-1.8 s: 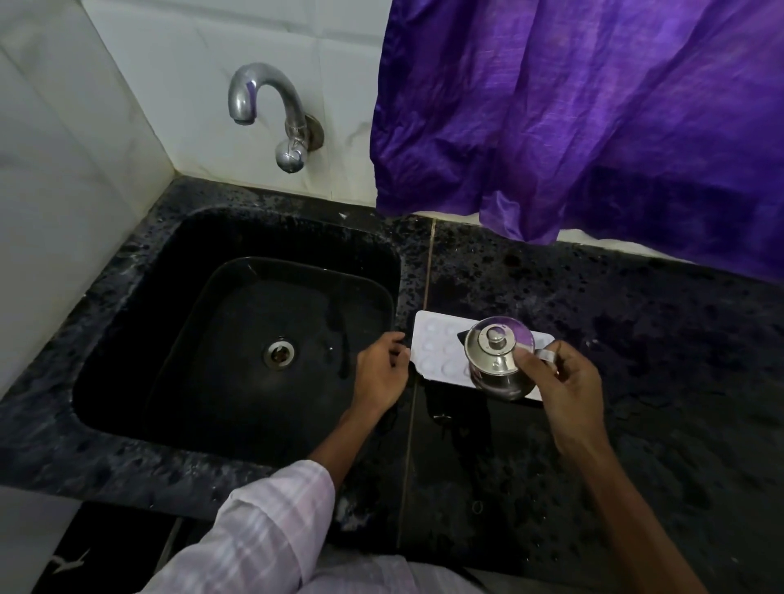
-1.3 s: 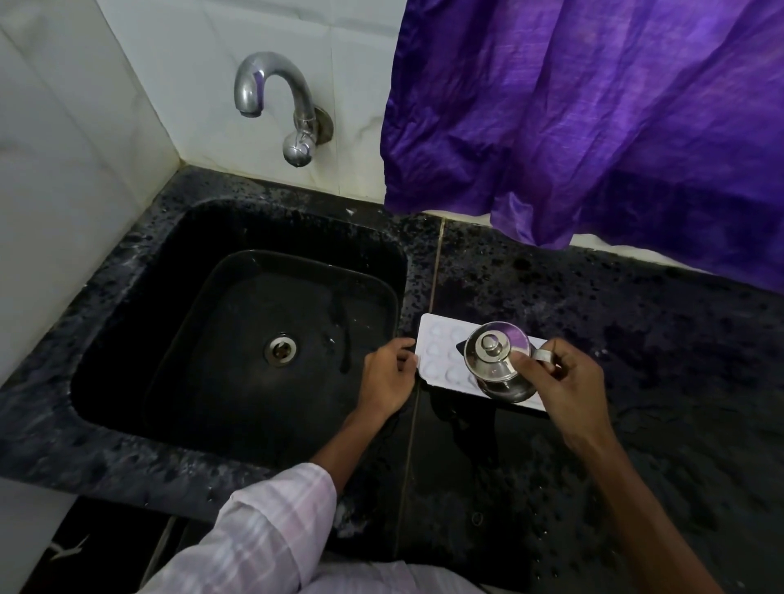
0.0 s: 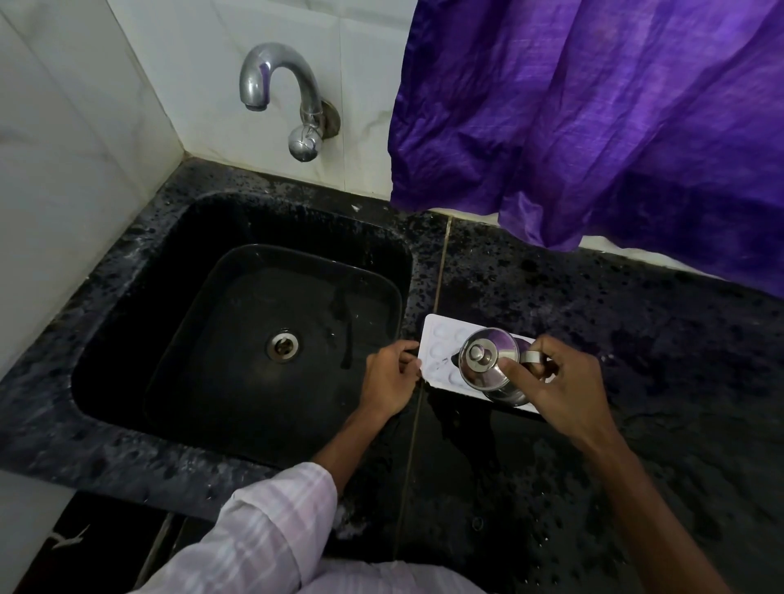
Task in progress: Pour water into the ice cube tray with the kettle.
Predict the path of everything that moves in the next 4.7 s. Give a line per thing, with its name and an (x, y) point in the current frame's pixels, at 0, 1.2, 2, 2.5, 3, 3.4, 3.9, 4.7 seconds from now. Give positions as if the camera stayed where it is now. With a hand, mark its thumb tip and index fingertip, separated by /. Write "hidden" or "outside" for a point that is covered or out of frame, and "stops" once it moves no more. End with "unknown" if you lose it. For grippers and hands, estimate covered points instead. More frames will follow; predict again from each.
small steel kettle: (496, 365) (505, 351) (508, 331) (522, 330) (534, 338) (534, 350) (539, 372) (561, 381)
right hand: (502, 361)/(539, 376) (511, 342)/(546, 360) (514, 320)/(542, 339) (528, 318)/(558, 338) (539, 327)/(569, 347) (541, 341)/(573, 362) (545, 362)/(578, 385) (566, 372)/(596, 396)

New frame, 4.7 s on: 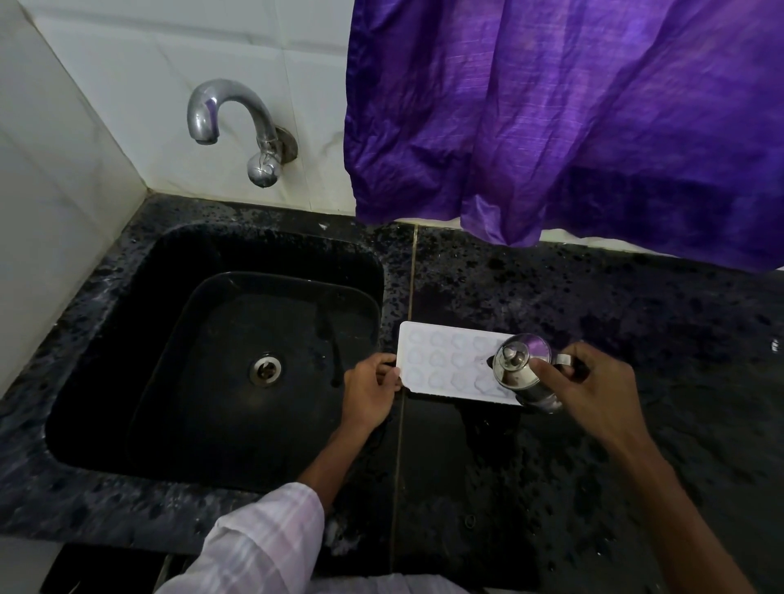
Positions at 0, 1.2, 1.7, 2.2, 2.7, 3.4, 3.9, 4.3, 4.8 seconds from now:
small steel kettle: (529, 370) (531, 343) (546, 341) (552, 351) (555, 368) (558, 376) (565, 384) (577, 387) (583, 378)
right hand: (533, 361)/(562, 380) (535, 330)/(562, 346) (550, 329)/(577, 347) (558, 339)/(586, 359) (558, 357)/(587, 376) (561, 369)/(595, 387) (568, 378)/(605, 397) (580, 381)/(615, 401) (584, 370)/(618, 388)

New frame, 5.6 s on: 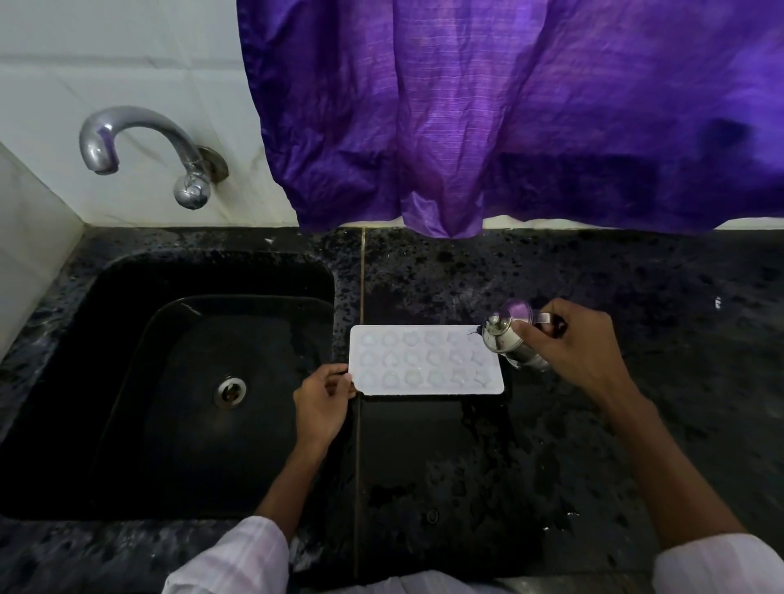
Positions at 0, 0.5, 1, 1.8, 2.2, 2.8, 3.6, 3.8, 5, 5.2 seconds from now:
small steel kettle: (516, 334) (523, 325) (534, 331) (541, 357) (542, 371) (542, 385) (394, 437) (383, 441) stops
left hand: (346, 375)/(346, 370) (344, 375)/(345, 370) (343, 374)/(346, 370) (342, 374)/(345, 371) (342, 376)/(347, 373) (340, 381)/(346, 377) (359, 425)/(367, 413) (345, 434)/(353, 420) (333, 437)/(343, 428) (318, 403)/(330, 397)
right hand: (515, 322)/(547, 336) (523, 315)/(554, 327) (534, 322)/(566, 336) (542, 352)/(574, 366) (543, 366)/(575, 379) (552, 375)/(582, 400) (421, 429)/(439, 454) (410, 435)/(427, 458) (425, 441)/(420, 434) (465, 399)/(461, 388)

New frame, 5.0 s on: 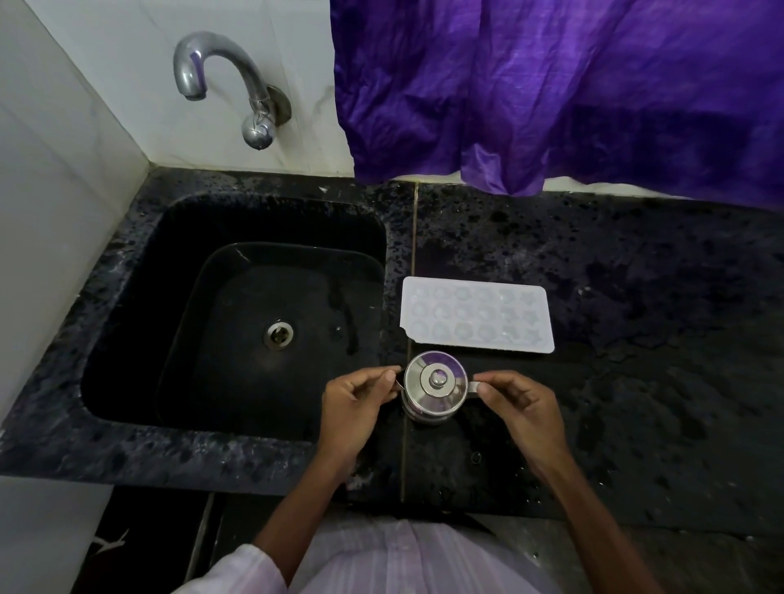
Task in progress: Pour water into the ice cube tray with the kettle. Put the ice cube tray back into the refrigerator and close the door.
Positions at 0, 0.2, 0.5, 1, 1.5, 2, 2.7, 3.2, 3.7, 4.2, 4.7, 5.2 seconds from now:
white ice cube tray: (477, 315) (477, 315) (477, 315) (477, 314) (481, 313) (519, 302) (624, 419) outside outside hidden hidden hidden
left hand: (389, 375)/(399, 368) (376, 344)/(386, 340) (386, 298)/(385, 289) (403, 298)/(403, 290) (406, 303)/(404, 295) (435, 281)/(431, 271) (528, 338)/(530, 325) (666, 528)/(672, 505) outside outside unknown
right hand: (478, 387)/(474, 380) (521, 351)/(518, 340) (573, 310)/(573, 300) (554, 305)/(550, 316) (556, 307)/(550, 310) (605, 300)/(596, 301) (760, 488)/(742, 476) outside outside unknown

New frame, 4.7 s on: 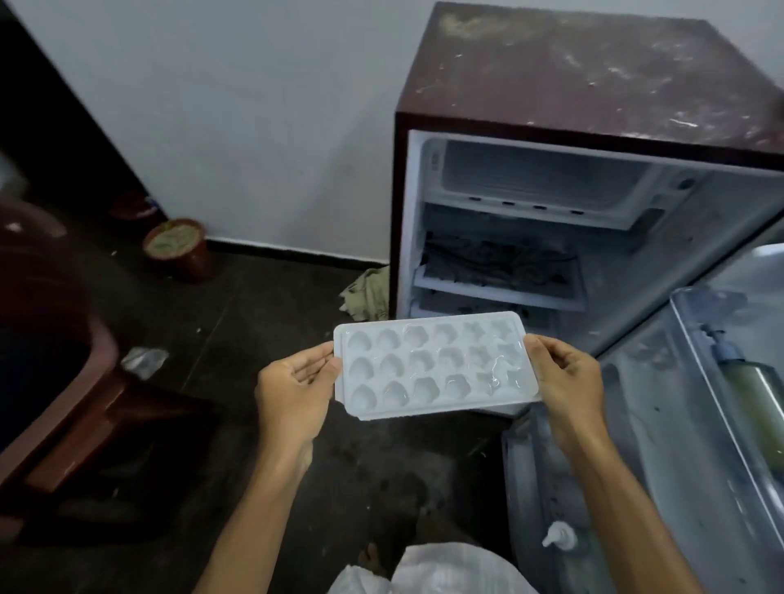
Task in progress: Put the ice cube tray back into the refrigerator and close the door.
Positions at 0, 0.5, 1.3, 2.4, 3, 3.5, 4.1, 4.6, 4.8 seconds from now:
white ice cube tray: (435, 365) (506, 271) (526, 212) (533, 180) stops
left hand: (338, 361)/(331, 346) (426, 250)/(422, 239) (460, 195)/(465, 188) (474, 152)/(476, 158) unknown
right hand: (528, 336)/(517, 336) (600, 271)/(586, 268) (596, 215)/(593, 210) (611, 182)/(600, 187) unknown

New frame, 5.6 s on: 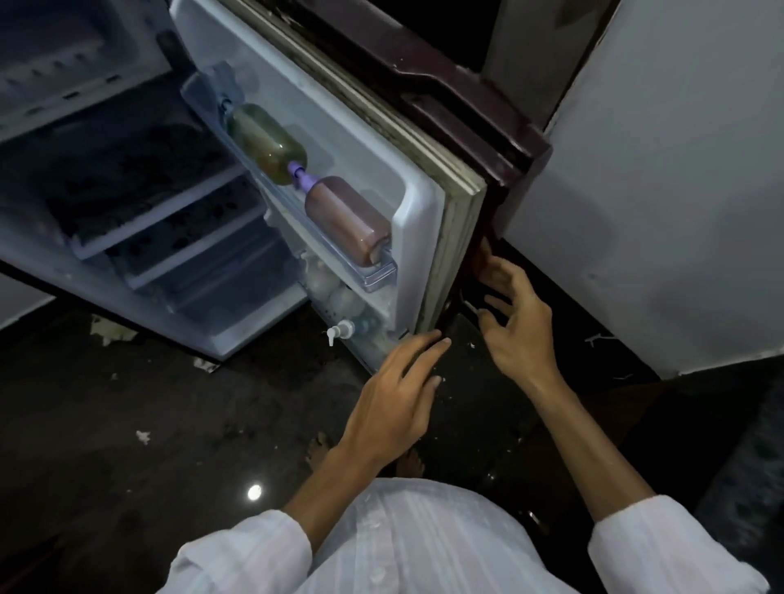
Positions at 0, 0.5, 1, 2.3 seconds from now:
maroon refrigerator door: (361, 196) (315, 211) (233, 222) (170, 141)
left hand: (432, 374)/(442, 337) (427, 360)/(409, 316) (338, 349)/(308, 318) outside
right hand: (479, 312)/(485, 258) (430, 273)/(433, 233) (322, 321)/(312, 286) outside

